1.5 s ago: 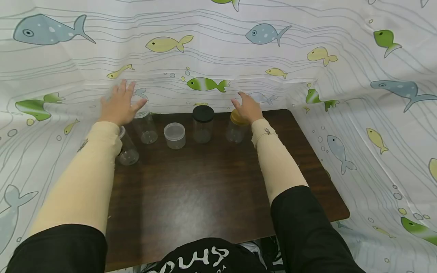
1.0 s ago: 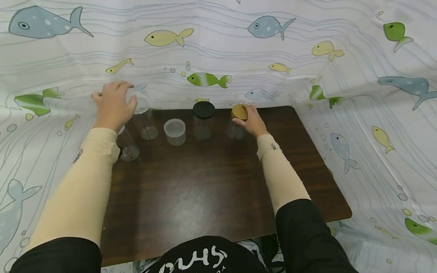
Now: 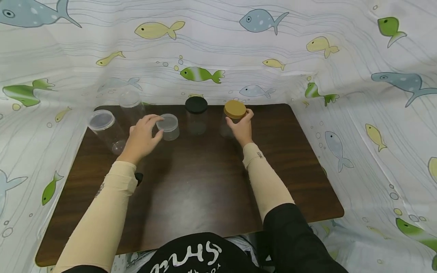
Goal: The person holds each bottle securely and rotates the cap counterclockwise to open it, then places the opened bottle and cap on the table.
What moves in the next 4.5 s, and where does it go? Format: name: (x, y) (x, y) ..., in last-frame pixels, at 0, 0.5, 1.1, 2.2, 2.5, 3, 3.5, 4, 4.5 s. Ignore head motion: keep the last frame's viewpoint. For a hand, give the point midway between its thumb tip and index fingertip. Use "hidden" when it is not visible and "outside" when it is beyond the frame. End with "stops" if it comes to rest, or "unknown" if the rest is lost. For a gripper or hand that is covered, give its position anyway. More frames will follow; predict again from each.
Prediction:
clear plastic jar: (231, 124) (224, 132) (205, 134) (202, 130) (201, 132) (201, 131) (200, 137) (199, 134) (201, 134)
yellow screw lid: (235, 108) (223, 115) (204, 119) (197, 116) (195, 118) stops
left hand: (158, 125) (187, 129) (197, 118) (195, 116) (193, 118) (194, 117) (190, 118) (189, 116) (185, 117)
right hand: (231, 112) (221, 118) (203, 124) (197, 127) (194, 128) (196, 129) (200, 135) stops

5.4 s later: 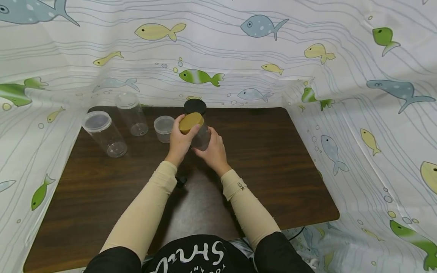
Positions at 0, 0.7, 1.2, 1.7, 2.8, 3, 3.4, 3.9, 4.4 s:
clear plastic jar: (200, 136) (192, 147) (193, 142) (193, 139) (191, 145) (191, 141) (194, 139) (192, 147) (191, 147)
yellow screw lid: (191, 122) (184, 129) (185, 126) (185, 124) (182, 128) (182, 126) (186, 125) (184, 127) (184, 128)
left hand: (187, 119) (180, 123) (182, 122) (181, 121) (179, 125) (178, 123) (180, 121) (176, 120) (183, 125)
right hand: (197, 138) (190, 146) (189, 143) (191, 141) (187, 145) (188, 144) (191, 142) (189, 145) (188, 146)

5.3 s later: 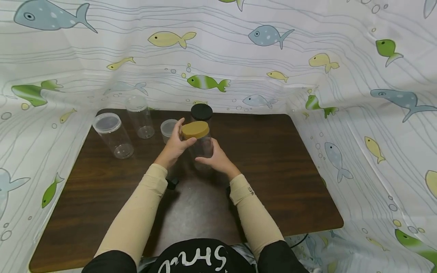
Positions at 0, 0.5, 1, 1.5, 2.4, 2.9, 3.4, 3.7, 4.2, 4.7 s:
clear plastic jar: (201, 147) (195, 157) (195, 152) (194, 145) (193, 160) (193, 151) (192, 146) (193, 158) (192, 164) (190, 151)
yellow screw lid: (195, 130) (188, 137) (188, 133) (186, 130) (183, 138) (184, 135) (183, 132) (184, 137) (181, 140) (181, 137)
left hand: (185, 125) (186, 131) (186, 129) (182, 126) (177, 132) (182, 129) (177, 128) (172, 133) (175, 135) (177, 132)
right hand: (197, 148) (190, 156) (192, 151) (192, 147) (189, 157) (190, 151) (189, 150) (189, 155) (185, 159) (187, 153)

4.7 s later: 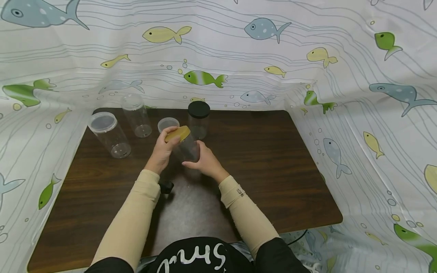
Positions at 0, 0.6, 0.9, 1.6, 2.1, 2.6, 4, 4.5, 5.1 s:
clear plastic jar: (188, 149) (187, 152) (186, 159) (186, 154) (185, 145) (182, 144) (189, 141) (191, 140) (205, 138)
yellow screw lid: (178, 135) (177, 133) (176, 138) (176, 133) (176, 131) (170, 131) (173, 140) (175, 148) (170, 150)
left hand: (174, 130) (169, 127) (169, 131) (173, 128) (170, 127) (163, 126) (167, 135) (170, 146) (164, 147)
right hand: (185, 152) (184, 151) (181, 158) (183, 150) (183, 149) (183, 150) (188, 147) (190, 146) (204, 141)

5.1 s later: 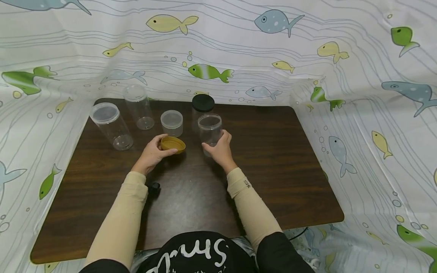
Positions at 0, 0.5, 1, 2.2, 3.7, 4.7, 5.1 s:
clear plastic jar: (210, 133) (227, 129) (231, 128) stops
yellow screw lid: (173, 145) (170, 147) (168, 148) (157, 156) (142, 155) (141, 151) (142, 146)
clear jar with black lid: (202, 111) (202, 111) (202, 111) (202, 111) (200, 115) (196, 122) (198, 131)
left hand: (167, 142) (167, 144) (164, 146) (160, 152) (159, 153) (158, 151) (157, 142)
right hand: (208, 136) (224, 132) (227, 131) (229, 130) (200, 120) (195, 120) (198, 129)

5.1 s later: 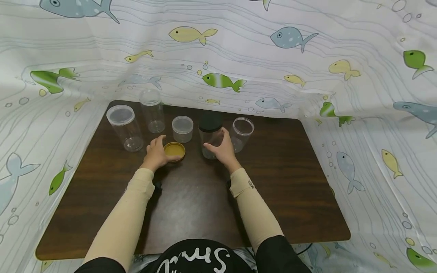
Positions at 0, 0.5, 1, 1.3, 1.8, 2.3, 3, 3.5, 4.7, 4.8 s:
clear jar with black lid: (210, 137) (204, 142) (200, 142) (199, 143) (197, 141) (199, 149) (198, 143) (199, 148) (201, 144) (203, 145)
left hand: (168, 145) (188, 127) (194, 130) (193, 131) (190, 131) (191, 133) (191, 132) (190, 133) (189, 129) (188, 129)
right hand: (209, 135) (202, 142) (196, 145) (197, 146) (195, 146) (199, 150) (196, 150) (200, 148) stops

